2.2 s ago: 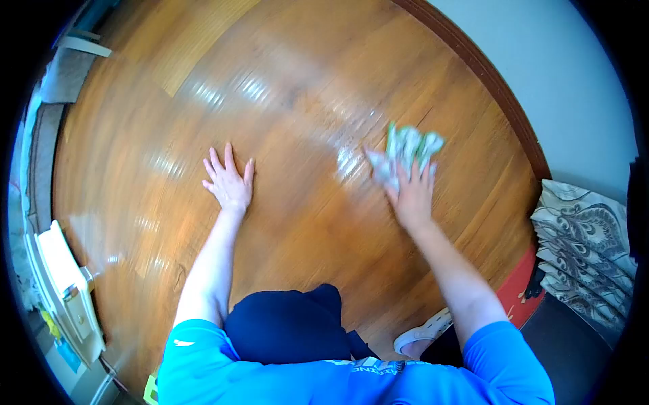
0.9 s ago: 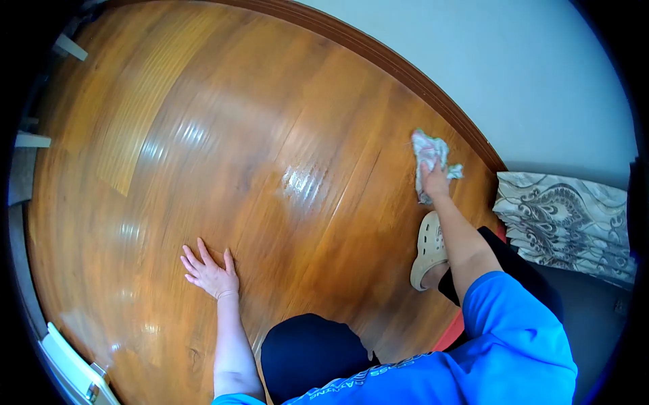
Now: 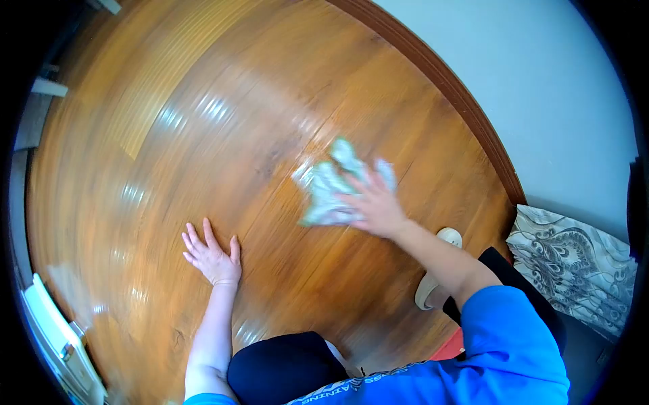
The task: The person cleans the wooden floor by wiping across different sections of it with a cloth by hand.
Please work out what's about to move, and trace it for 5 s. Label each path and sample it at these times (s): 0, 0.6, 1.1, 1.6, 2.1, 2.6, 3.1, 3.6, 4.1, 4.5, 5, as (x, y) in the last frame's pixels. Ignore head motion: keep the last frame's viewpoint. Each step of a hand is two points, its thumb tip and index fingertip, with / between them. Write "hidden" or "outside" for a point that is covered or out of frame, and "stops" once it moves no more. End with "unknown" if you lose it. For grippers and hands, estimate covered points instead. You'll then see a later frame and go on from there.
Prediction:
green-edged cleaning cloth: (331, 187) (267, 213) (370, 98) (329, 215) (229, 244) (161, 230) (225, 284) (156, 321) (228, 321) (176, 348) (275, 376)
pink-edged cleaning cloth: (375, 180) (314, 222) (359, 120) (357, 217) (272, 247) (193, 215) (246, 265) (153, 302) (232, 308) (173, 334) (273, 373)
left hand: (232, 238)/(204, 219) (233, 237)/(204, 219) (233, 237)/(205, 219) (228, 237)/(203, 220) (284, 271)/(262, 241) (195, 233)/(175, 212) (267, 284)/(251, 270) (170, 311)/(156, 307) (255, 319)/(235, 313) (192, 342)/(175, 341) (275, 368)/(268, 379)
right hand: (350, 216)/(341, 189) (283, 257)/(271, 228) (337, 115)/(360, 92) (344, 240)/(328, 218) (258, 267)/(244, 241) (348, 247)/(353, 213) (348, 248)/(353, 213) unknown

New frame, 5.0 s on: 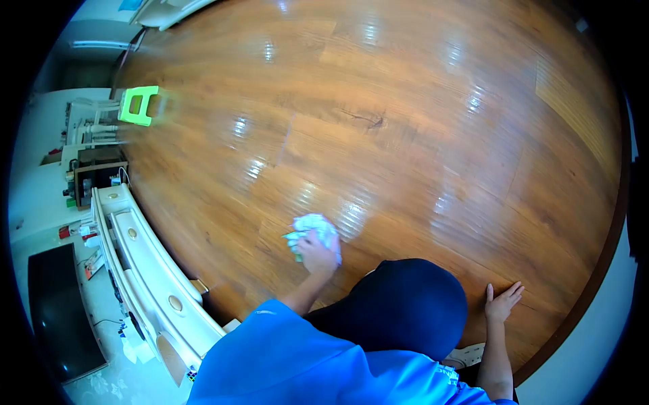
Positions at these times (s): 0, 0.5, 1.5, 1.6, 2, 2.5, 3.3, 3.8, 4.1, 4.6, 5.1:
green-edged cleaning cloth: (306, 234) (459, 182) (561, 270) (562, 272) (562, 273) (561, 271) (555, 239) (544, 248) (573, 238) (569, 255) (554, 263)
pink-edged cleaning cloth: (324, 235) (483, 201) (584, 277) (585, 279) (585, 277) (587, 268) (583, 259) (561, 215) (596, 232) (594, 250) (580, 273)
left hand: (334, 237)/(311, 229) (485, 218)/(484, 188) (538, 210)/(523, 179) (558, 252)/(546, 213) (508, 193)/(490, 178) (537, 189)/(529, 182) (526, 167)/(519, 171) (555, 177)/(547, 179) (560, 183)/(552, 184) (587, 191)/(579, 189) (581, 217)/(580, 210)
right hand: (490, 287)/(520, 282) (491, 254)/(519, 239) (558, 285)/(577, 268) (559, 287)/(577, 268) (558, 289)/(576, 269) (562, 282)/(582, 277) (566, 284)/(583, 270) (542, 257)/(562, 230) (579, 252)/(592, 246) (572, 266)/(587, 262) (561, 285)/(565, 286)

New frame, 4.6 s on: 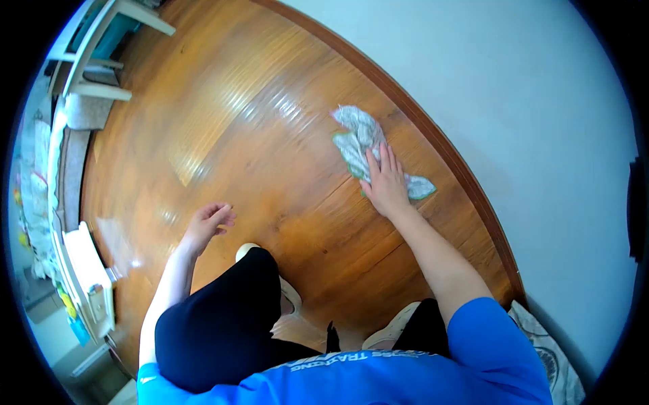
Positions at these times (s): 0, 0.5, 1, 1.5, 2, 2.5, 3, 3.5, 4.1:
green-edged cleaning cloth: (365, 165) (375, 183) (344, 204) (194, 225) (271, 155) (192, 269) (205, 127) (157, 192) (170, 166)
pink-edged cleaning cloth: (362, 128) (395, 151) (296, 157) (185, 251) (217, 142) (191, 300) (170, 149) (138, 213) (149, 181)
left hand: (226, 206)/(231, 210) (279, 187)/(279, 176) (311, 202)/(331, 190) (209, 232)/(190, 224) (234, 161)/(233, 142) (194, 276)/(181, 279) (201, 128)/(191, 124) (158, 205)/(149, 198) (169, 170)/(162, 165)
right hand: (364, 181)/(372, 149) (388, 199)/(398, 189) (385, 246)/(394, 214) (360, 247)/(388, 202) (364, 235)/(381, 192) (285, 221)/(264, 187) (297, 222)/(269, 191) (294, 209)/(274, 190) (275, 211)/(269, 201)

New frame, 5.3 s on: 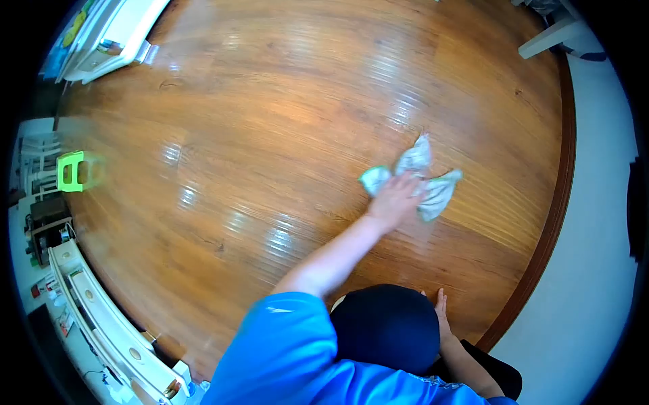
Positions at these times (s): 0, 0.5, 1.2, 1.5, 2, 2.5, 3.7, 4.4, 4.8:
green-edged cleaning cloth: (421, 191) (226, 178) (464, 226) (494, 291) (534, 205) (489, 271) (498, 203) (486, 206) (498, 178)
pink-edged cleaning cloth: (415, 159) (213, 205) (446, 206) (496, 272) (545, 191) (474, 260) (489, 171) (462, 182) (479, 153)
left hand: (407, 200)/(416, 183) (247, 177)/(230, 175) (411, 215)/(421, 196) (422, 179)/(433, 154) (416, 184)/(424, 150) unknown
right hand: (420, 324)/(422, 294) (416, 314)/(417, 293) (430, 234)/(453, 209) (483, 290)/(503, 283) (532, 195)/(547, 193) (466, 279)/(484, 265) (474, 196)/(492, 182) (462, 218)/(482, 198) (474, 260)/(492, 251)

